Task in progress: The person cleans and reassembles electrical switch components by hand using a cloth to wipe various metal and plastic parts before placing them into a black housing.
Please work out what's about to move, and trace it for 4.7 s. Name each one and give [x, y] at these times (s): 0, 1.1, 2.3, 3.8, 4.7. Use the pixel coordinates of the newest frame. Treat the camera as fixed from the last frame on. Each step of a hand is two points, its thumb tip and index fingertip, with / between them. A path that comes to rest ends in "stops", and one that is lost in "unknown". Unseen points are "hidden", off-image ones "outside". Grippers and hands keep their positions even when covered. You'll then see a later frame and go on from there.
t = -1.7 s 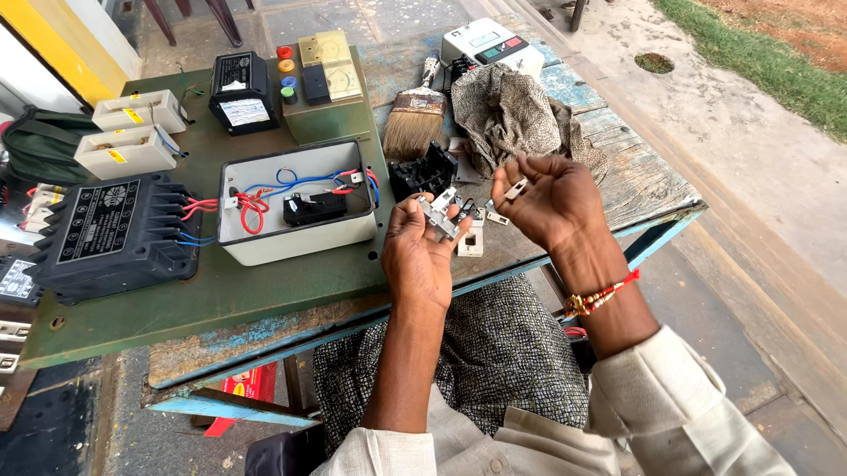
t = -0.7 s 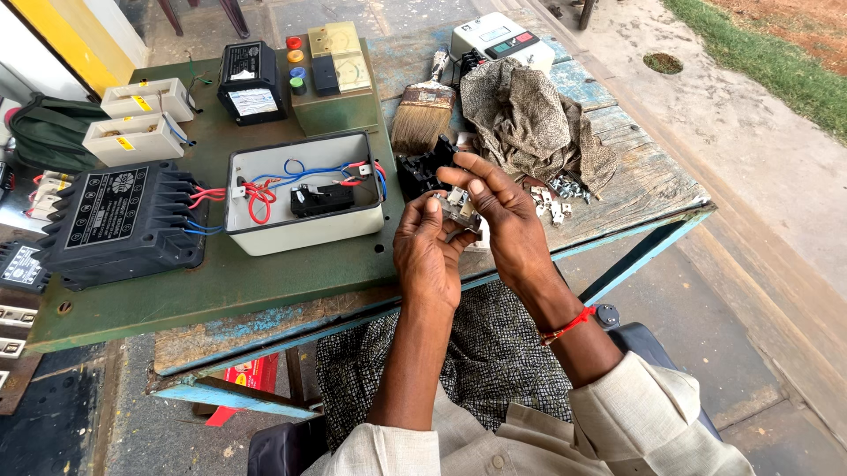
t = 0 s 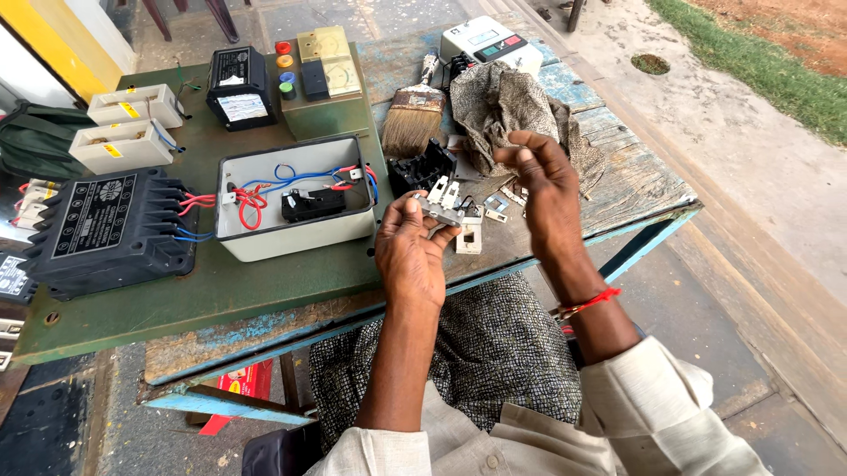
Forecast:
small metal contact plate: [496, 216] [460, 210] [458, 203] [457, 205] [452, 200]
small metal contact plate: [496, 202] hidden [482, 204] [459, 226] [462, 208]
right hand: [520, 151]/[504, 145] [493, 203]/[490, 200] [486, 212]/[477, 200] [469, 231]/[480, 229] [485, 201]/[489, 217]

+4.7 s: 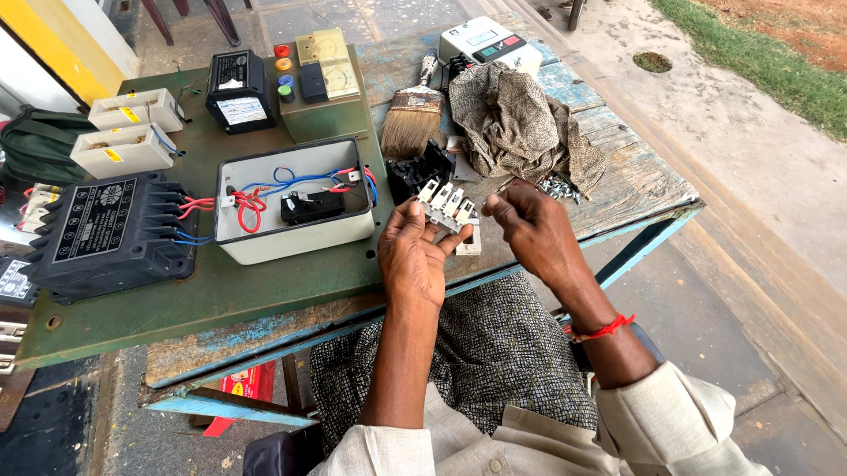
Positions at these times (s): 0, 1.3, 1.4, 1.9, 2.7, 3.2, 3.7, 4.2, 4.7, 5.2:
grey and white contact carrier: [445, 209] [530, 183] [530, 181] [518, 203] [503, 218] stops
black plastic switch housing: [420, 172] [420, 172] [420, 172] [456, 153] [493, 118] [485, 118] [503, 113] [517, 115] [481, 125] [438, 136]
dirty patterned cloth: [519, 122] [519, 122] [519, 122] [519, 122] [511, 107] [528, 96] [499, 101] [555, 122] [540, 123] [544, 133]
left hand: [415, 206]/[424, 201] [419, 172]/[414, 141] [425, 181]/[411, 147] [423, 191]/[408, 167] [467, 175]/[433, 146] [462, 177]/[432, 141] [469, 183]/[442, 141] [463, 179]/[465, 128] [461, 147]/[441, 121] [446, 132]/[424, 115]
right hand: [487, 204]/[491, 220] [549, 181]/[534, 188] [547, 179]/[537, 188] [525, 197]/[518, 200] [523, 152]/[539, 154] [548, 97]/[559, 94] [504, 118]/[495, 109] [475, 139]/[471, 113] [472, 134]/[468, 118] [463, 150]/[463, 144]

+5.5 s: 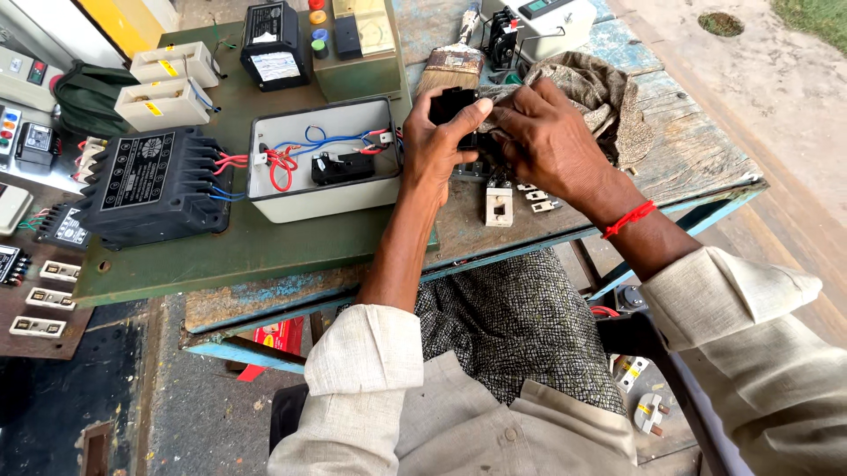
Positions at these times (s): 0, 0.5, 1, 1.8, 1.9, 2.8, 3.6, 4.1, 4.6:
left hand: [485, 108]/[462, 92] [485, 130]/[455, 101] [475, 119]/[452, 101] [469, 116]/[455, 105] [467, 115]/[453, 105] [457, 122]/[448, 101] [471, 129]/[450, 88] [466, 126]/[446, 90] [463, 122]/[449, 89]
right hand: [501, 141]/[497, 116] [498, 161]/[496, 136] [499, 146]/[485, 127] [501, 133]/[489, 118] [508, 118]/[495, 109] [481, 154]/[485, 122] [478, 131]/[473, 125] [474, 124]/[477, 125] [483, 127]/[478, 106]

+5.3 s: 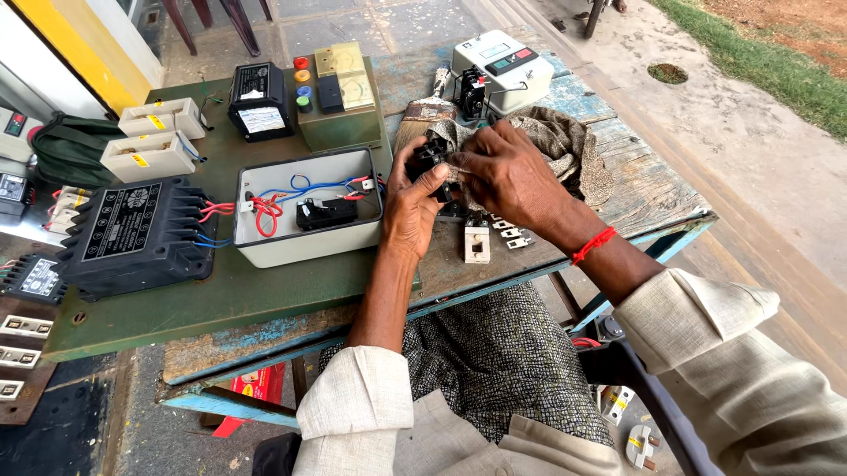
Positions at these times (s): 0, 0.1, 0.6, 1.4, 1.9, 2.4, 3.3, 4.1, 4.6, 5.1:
black plastic switch housing: [430, 165] [432, 163] [434, 160] [439, 159] [433, 156] [438, 169] [440, 162] [447, 149] [434, 154] [436, 152]
dirty patterned cloth: [556, 148] [561, 149] [561, 150] [570, 152] [561, 146] [559, 147] [541, 151] [504, 143] [540, 151] [543, 153]
left hand: [442, 170]/[427, 140] [442, 169]/[428, 140] [446, 172]/[432, 139] [455, 175]/[420, 138] [451, 174]/[415, 137] [464, 185]/[422, 134] [462, 182]/[439, 133] [413, 151]/[416, 134] [415, 146]/[415, 138] [414, 138]/[424, 128]
right hand: [471, 183]/[458, 158] [466, 171]/[460, 153] [462, 181]/[458, 157] [473, 154]/[489, 135] [463, 185]/[457, 163] [459, 145]/[446, 138] [485, 144]/[459, 144] [506, 116]/[492, 106] [479, 160]/[466, 141] [475, 178]/[458, 162]

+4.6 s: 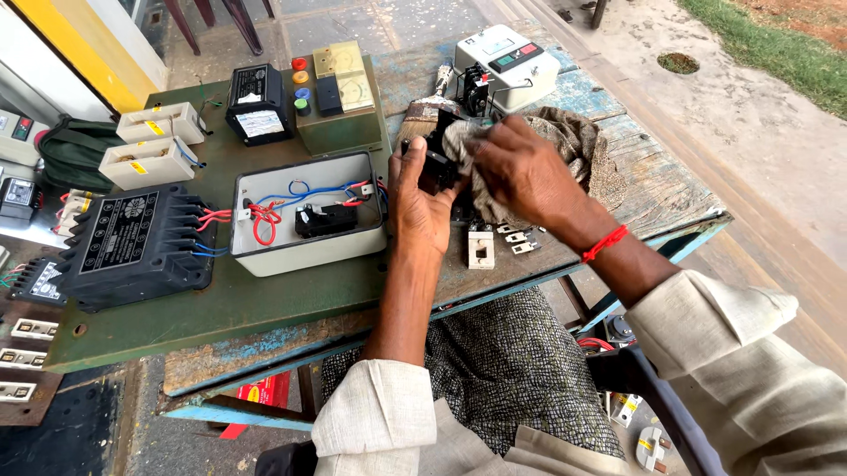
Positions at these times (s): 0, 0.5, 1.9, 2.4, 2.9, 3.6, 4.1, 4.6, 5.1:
black plastic switch housing: [435, 155] [437, 154] [436, 155] [444, 157] [450, 144] [457, 135] [452, 141] [454, 153] [446, 153]
dirty patterned cloth: [545, 152] [548, 154] [528, 169] [522, 173] [527, 146] [552, 159] [554, 159] [564, 163] [532, 196]
left hand: [416, 147]/[416, 138] [415, 140]/[425, 128] [422, 128]/[434, 122] [416, 133]/[424, 130] [409, 131]/[425, 128] [432, 143]/[422, 131] [459, 162]/[436, 125] [473, 174]/[449, 127] [472, 172]/[448, 127]
right hand: [482, 162]/[468, 141] [477, 181]/[460, 164] [469, 139]/[469, 135] [491, 151]/[467, 134] [537, 75]/[536, 76] [479, 177]/[469, 158] [485, 164]/[473, 142] [475, 156]/[476, 119] [473, 170]/[470, 140]

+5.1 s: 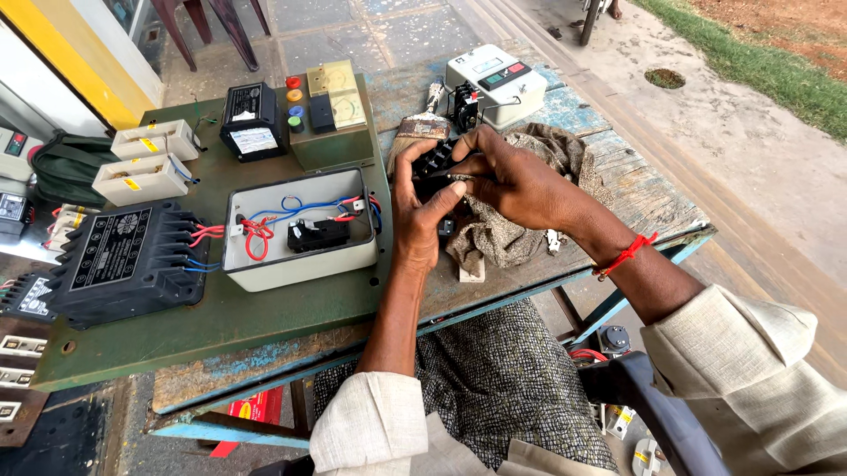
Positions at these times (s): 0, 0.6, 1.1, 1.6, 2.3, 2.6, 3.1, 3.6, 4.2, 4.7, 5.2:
black plastic switch housing: [438, 169] [446, 164] [445, 167] [444, 173] [447, 172] [454, 175] [447, 172] [451, 189] [448, 196] [445, 230] [437, 241]
dirty patterned cloth: [523, 212] [529, 200] [529, 202] [542, 188] [540, 194] [542, 200] [539, 165] [524, 190] [524, 183] [545, 176] [545, 176]
left hand: [463, 188]/[439, 144] [471, 188]/[437, 144] [470, 189]/[437, 146] [471, 192]/[444, 150] [477, 183]/[449, 150] [486, 184]/[454, 149] [449, 170]/[427, 150] [444, 184]/[431, 169] [439, 190]/[423, 173] [445, 231]/[423, 204] [443, 239]/[409, 208]
right hand: [464, 186]/[460, 157] [476, 178]/[477, 145] [470, 191]/[460, 178] [466, 184]/[472, 146] [470, 181]/[481, 143] [487, 185]/[491, 154] [553, 103]/[557, 94] [524, 169]/[524, 162] [538, 163]/[530, 152] [514, 264]/[526, 237] [475, 297]/[485, 231]

